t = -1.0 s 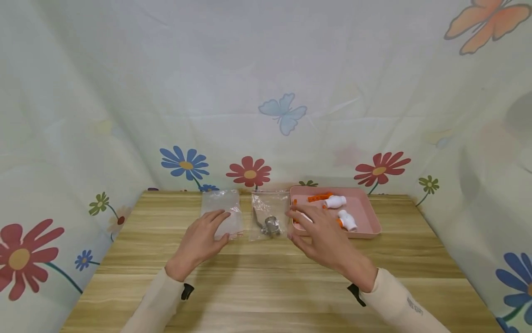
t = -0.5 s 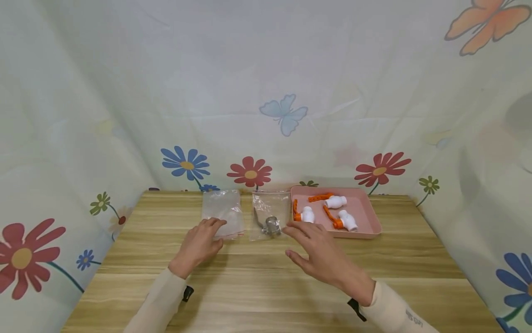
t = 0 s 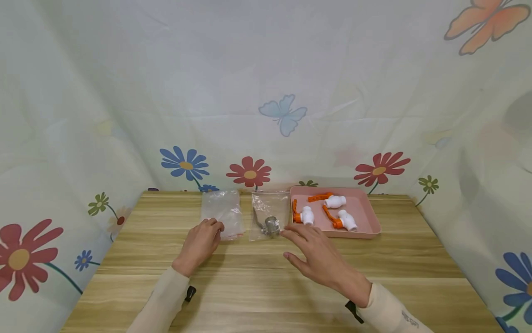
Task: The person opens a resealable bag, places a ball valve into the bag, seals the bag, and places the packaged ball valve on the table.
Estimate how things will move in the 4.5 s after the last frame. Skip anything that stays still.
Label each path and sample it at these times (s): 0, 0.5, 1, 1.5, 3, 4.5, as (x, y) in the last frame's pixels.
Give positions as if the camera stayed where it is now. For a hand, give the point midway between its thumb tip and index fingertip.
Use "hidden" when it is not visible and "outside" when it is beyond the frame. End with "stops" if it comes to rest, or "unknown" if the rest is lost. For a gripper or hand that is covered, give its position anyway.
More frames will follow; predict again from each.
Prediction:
clear resealable plastic bag: (222, 215) (223, 215) (230, 213) (251, 207) (266, 210) (270, 240)
left hand: (226, 230) (230, 226) (235, 219) (247, 214) (271, 226) (266, 223)
right hand: (285, 242) (285, 240) (282, 234) (275, 223) (290, 223) (297, 225)

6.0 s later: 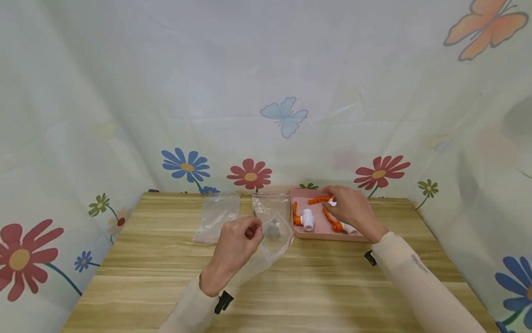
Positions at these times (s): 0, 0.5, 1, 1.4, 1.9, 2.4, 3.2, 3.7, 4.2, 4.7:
white ball valve with orange handle: (343, 225) (343, 225) (342, 223) (343, 222) (343, 223) (347, 220) (332, 202) (326, 193) (319, 198) (301, 217)
right hand: (325, 199) (325, 203) (325, 209) (323, 214) (327, 212) (336, 203) (335, 196) (334, 190) (331, 197) (315, 215)

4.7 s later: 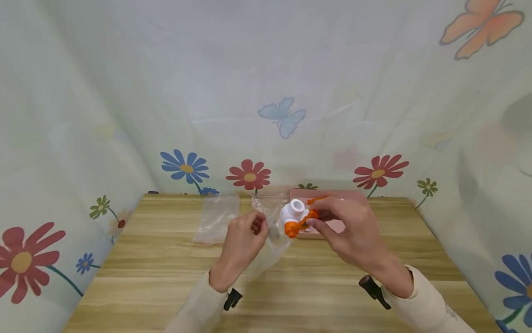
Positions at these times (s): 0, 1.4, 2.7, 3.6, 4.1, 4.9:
white ball valve with orange handle: (294, 218) (282, 233) (268, 253) (264, 244) (267, 248) (280, 257)
left hand: (271, 221) (274, 222) (267, 218) (260, 211) (263, 215) (263, 217)
right hand: (311, 216) (285, 229) (288, 233) (286, 251) (286, 241) (294, 228)

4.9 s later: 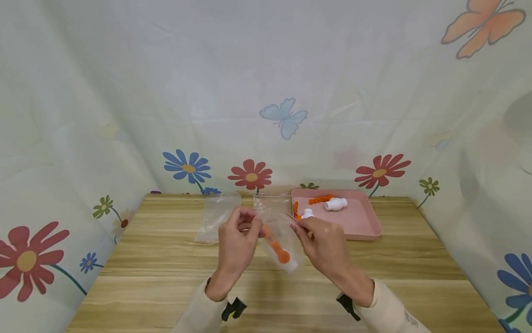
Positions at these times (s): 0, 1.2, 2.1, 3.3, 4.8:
clear resealable plastic bag: (278, 242) (284, 252) (283, 256) stops
white ball valve with orange handle: (283, 256) (290, 268) (289, 273) stops
left hand: (265, 216) (286, 229) (288, 235) (288, 238) (279, 238)
right hand: (296, 227) (294, 230) (292, 234) (291, 237) (298, 234)

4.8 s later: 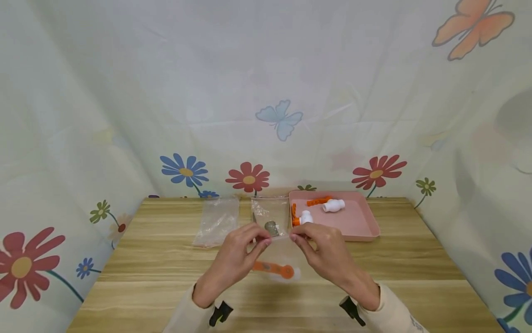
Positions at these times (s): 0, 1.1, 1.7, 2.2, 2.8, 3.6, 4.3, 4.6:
white ball valve with orange handle: (284, 273) (290, 272) (291, 273) (290, 272) (296, 269) (288, 269) stops
left hand: (276, 239) (270, 244) (269, 245) (265, 244) (257, 247) (252, 241) (254, 240) (258, 240)
right hand: (295, 235) (298, 234) (299, 235) (301, 233) (306, 231) (305, 229) (301, 230) (299, 231)

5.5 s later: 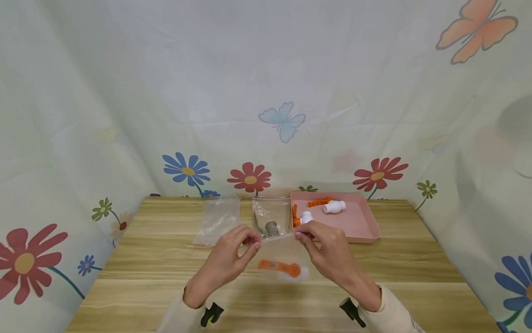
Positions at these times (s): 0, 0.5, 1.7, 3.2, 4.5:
white ball valve with orange handle: (291, 271) (284, 275) (288, 271) (284, 272) (270, 271)
left hand: (267, 242) (269, 243) (273, 241) (252, 242) (252, 225)
right hand: (298, 234) (294, 236) (299, 233) (307, 234) (297, 220)

